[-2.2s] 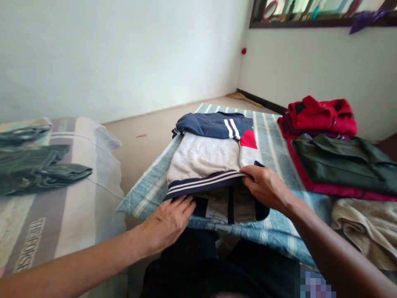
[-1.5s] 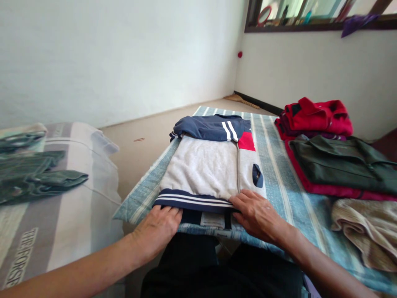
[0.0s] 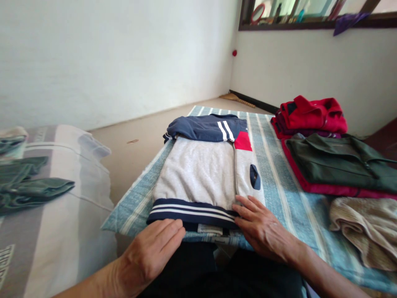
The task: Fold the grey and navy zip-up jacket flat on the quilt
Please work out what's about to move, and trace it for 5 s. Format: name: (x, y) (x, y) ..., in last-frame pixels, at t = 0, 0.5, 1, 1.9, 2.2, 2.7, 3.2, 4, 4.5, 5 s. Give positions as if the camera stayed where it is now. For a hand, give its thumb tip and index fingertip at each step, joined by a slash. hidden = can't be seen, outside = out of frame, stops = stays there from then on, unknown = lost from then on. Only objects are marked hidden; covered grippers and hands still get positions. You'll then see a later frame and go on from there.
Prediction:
left hand: (170, 238)/(187, 234) (176, 227)/(185, 229) unknown
right hand: (243, 229)/(234, 228) (242, 228)/(233, 227) (238, 227)/(232, 228) (239, 227)/(230, 225) (238, 227)/(230, 225) (239, 227)/(231, 225) (242, 227)/(234, 224) (268, 224)/(258, 207) (269, 224)/(258, 210) (270, 225)/(256, 203)

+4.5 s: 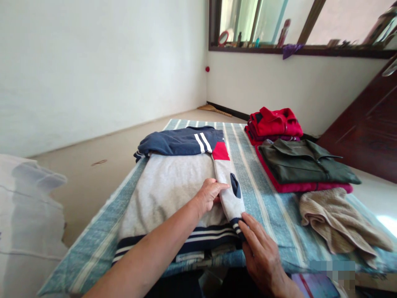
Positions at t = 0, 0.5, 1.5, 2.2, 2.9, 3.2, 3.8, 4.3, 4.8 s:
left hand: (231, 188)/(228, 185) (235, 192)/(234, 188) (236, 194)/(233, 189) (232, 189)/(227, 178) (232, 186)/(234, 175) (233, 188)/(236, 180) (236, 192)/(234, 179) (241, 199)/(238, 184) (240, 204)/(237, 187)
right hand: (250, 238)/(238, 225) (252, 238)/(236, 218) (253, 238)/(240, 213) (243, 238)/(229, 216) (242, 237)/(229, 217) (241, 238)/(228, 216) (227, 245)/(221, 224) (233, 246)/(234, 219) (231, 247)/(231, 220)

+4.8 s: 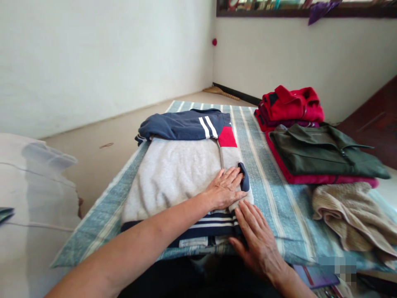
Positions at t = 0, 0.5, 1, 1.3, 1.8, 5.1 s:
left hand: (245, 193)/(243, 175) (242, 192)/(245, 178) (239, 191)/(239, 174) (246, 217)/(242, 188) (238, 227)/(237, 196) unknown
right hand: (234, 236)/(235, 210) (234, 182)/(229, 171) (232, 175)/(228, 168) (226, 164)/(223, 158) (213, 160)/(216, 149) (213, 204)/(215, 192)

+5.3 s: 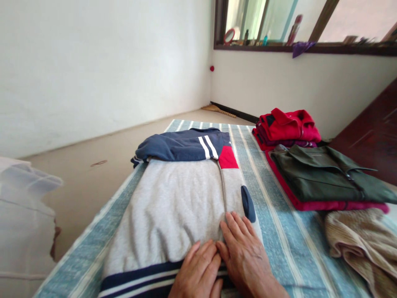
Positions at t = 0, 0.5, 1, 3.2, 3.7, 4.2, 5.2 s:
grey and navy zip-up jacket: (185, 195) (189, 196) (189, 197) (184, 193) (184, 187) (185, 180) (186, 166)
left hand: (210, 273)/(223, 257) (201, 268)/(212, 260) (202, 270)/(214, 261) unknown
right hand: (220, 240)/(220, 223) (223, 240)/(222, 223) (224, 241)/(223, 223) (225, 269)/(218, 258) unknown

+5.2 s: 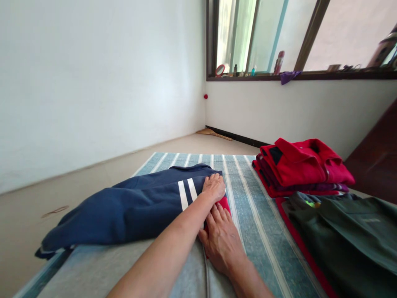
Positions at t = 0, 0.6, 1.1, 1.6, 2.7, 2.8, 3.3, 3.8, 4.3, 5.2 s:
grey and navy zip-up jacket: (154, 250) (154, 245) (153, 240) (154, 234) (158, 234) (156, 235) (165, 232) (167, 229) (167, 231) (165, 233)
left hand: (224, 185)/(223, 183) (216, 180)/(215, 180) (211, 171)/(209, 172) (215, 173)/(211, 175) (216, 170)/(215, 172) (216, 170)/(215, 173) (218, 173)/(220, 176) (220, 176)/(223, 176) stops

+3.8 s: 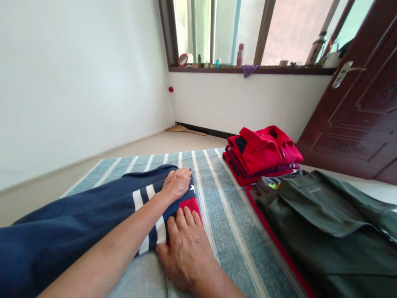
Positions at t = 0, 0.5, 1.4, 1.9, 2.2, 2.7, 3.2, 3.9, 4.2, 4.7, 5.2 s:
grey and navy zip-up jacket: (113, 267) (114, 268) (111, 272) (108, 278) (107, 282) (104, 290) (104, 290) (105, 290) (101, 293) (93, 297) (94, 297)
left hand: (188, 178)/(193, 178) (189, 180)/(193, 175) (189, 180)/(193, 175) (190, 180)/(194, 176) (190, 180)/(194, 176) (191, 180)/(194, 177) (191, 180)/(195, 176) (191, 180)/(194, 176) (191, 180)/(194, 177) (184, 198)/(189, 191) (185, 198)/(190, 191)

